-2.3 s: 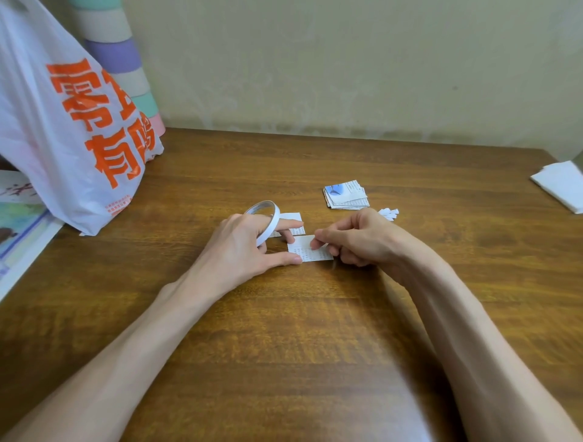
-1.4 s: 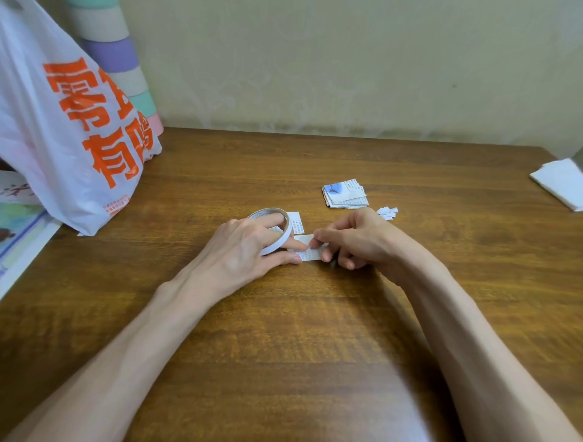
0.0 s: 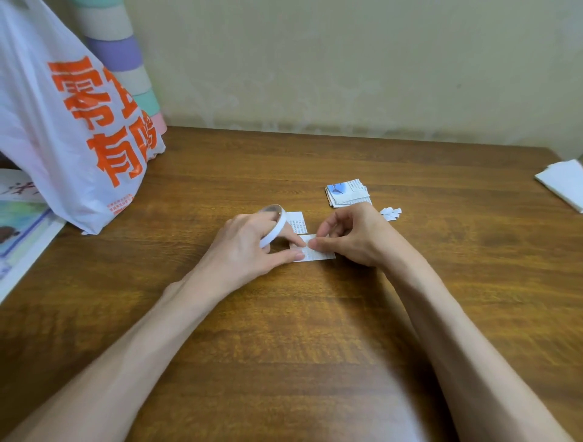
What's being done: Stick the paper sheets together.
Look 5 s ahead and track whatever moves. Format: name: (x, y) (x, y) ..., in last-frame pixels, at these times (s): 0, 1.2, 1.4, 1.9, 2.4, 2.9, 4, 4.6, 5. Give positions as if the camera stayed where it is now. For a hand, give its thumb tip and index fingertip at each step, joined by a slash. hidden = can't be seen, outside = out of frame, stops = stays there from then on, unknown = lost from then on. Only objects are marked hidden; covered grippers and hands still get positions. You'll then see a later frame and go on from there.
white tape roll: (271, 225) (262, 220) (258, 221) (251, 220) (231, 204) (239, 204) (233, 208) (241, 214) (245, 216)
small printed paper sheet: (312, 248) (313, 248) (305, 248) (301, 251) (295, 256) stops
small printed paper sheet with blank margin: (291, 222) (291, 222) (291, 222) (291, 222) (281, 218) (297, 212) (294, 247) stops
left hand: (304, 251)/(305, 241) (308, 250)/(302, 224) (304, 253)/(297, 224) (299, 254)/(289, 222) (270, 227)/(270, 195) (278, 213)/(277, 219) (269, 221)/(272, 210) (278, 238)/(280, 221) (283, 247)/(286, 230)
right hand: (308, 242)/(322, 240) (322, 240)/(319, 226) (331, 237)/(308, 241) (312, 219)/(307, 211) (292, 221)/(295, 219) (309, 201)/(311, 208) (304, 228)/(306, 228) (303, 234)/(304, 232) (303, 235)/(304, 233)

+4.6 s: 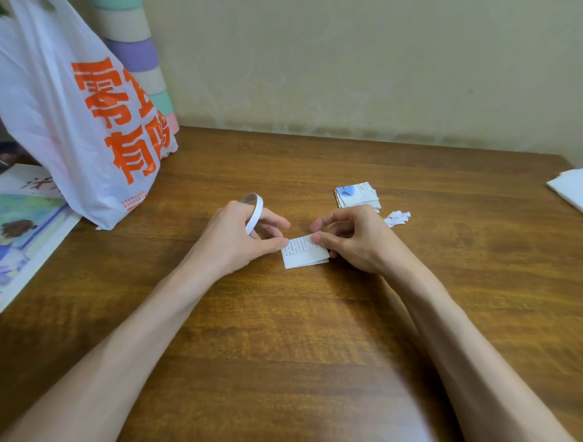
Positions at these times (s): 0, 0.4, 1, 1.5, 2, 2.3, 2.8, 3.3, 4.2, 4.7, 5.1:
small printed paper sheet with blank margin: (304, 251) (305, 251) (305, 251) (304, 252) (304, 251) (305, 252) (303, 250) (305, 253) (294, 218) (296, 219) (290, 216)
left hand: (287, 239)/(290, 222) (292, 247)/(295, 230) (299, 259)/(296, 232) (298, 260)/(295, 237) (299, 260)/(296, 236) (298, 261)/(295, 237) (299, 262)/(296, 237) (299, 258)/(294, 236) (294, 209)/(289, 207) (281, 202)/(283, 211) (286, 206)/(282, 213)
right hand: (312, 235)/(313, 233) (312, 236)/(313, 234) (285, 244)/(300, 221) (316, 240)/(319, 236) (287, 251)/(310, 224) (312, 244)/(316, 222) (293, 255)/(309, 225) (304, 255)/(313, 238) (298, 209)/(298, 222) (292, 214)/(306, 229) (302, 211)/(296, 220)

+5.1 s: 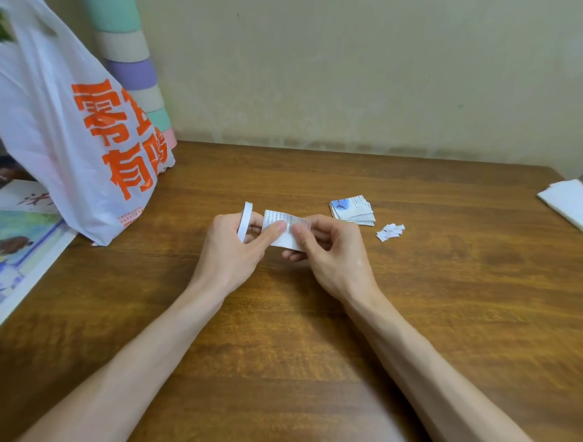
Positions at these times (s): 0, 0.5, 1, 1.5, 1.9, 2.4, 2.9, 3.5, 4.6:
white tape roll: (244, 222) (249, 223) (247, 222) (250, 224) (254, 224) (247, 223) (262, 214) (273, 229) (290, 221)
small printed paper sheet with blank margin: (285, 231) (294, 224) (287, 225) (288, 226) (289, 228) (289, 217) (358, 208) stops
left hand: (281, 221)/(277, 228) (281, 223)/(280, 225) (282, 222)/(279, 220) (283, 221)/(283, 223) (277, 219)/(267, 245) (274, 217)/(275, 225) (266, 213)/(277, 237) (286, 214)/(257, 259) (287, 240)/(291, 232)
right hand: (297, 226)/(291, 235) (302, 219)/(301, 228) (303, 219)/(290, 235) (303, 219)/(300, 241) (293, 222)/(300, 243) (309, 216)/(308, 223) (369, 201)/(380, 196) (296, 222)/(285, 211) (302, 235)/(308, 233)

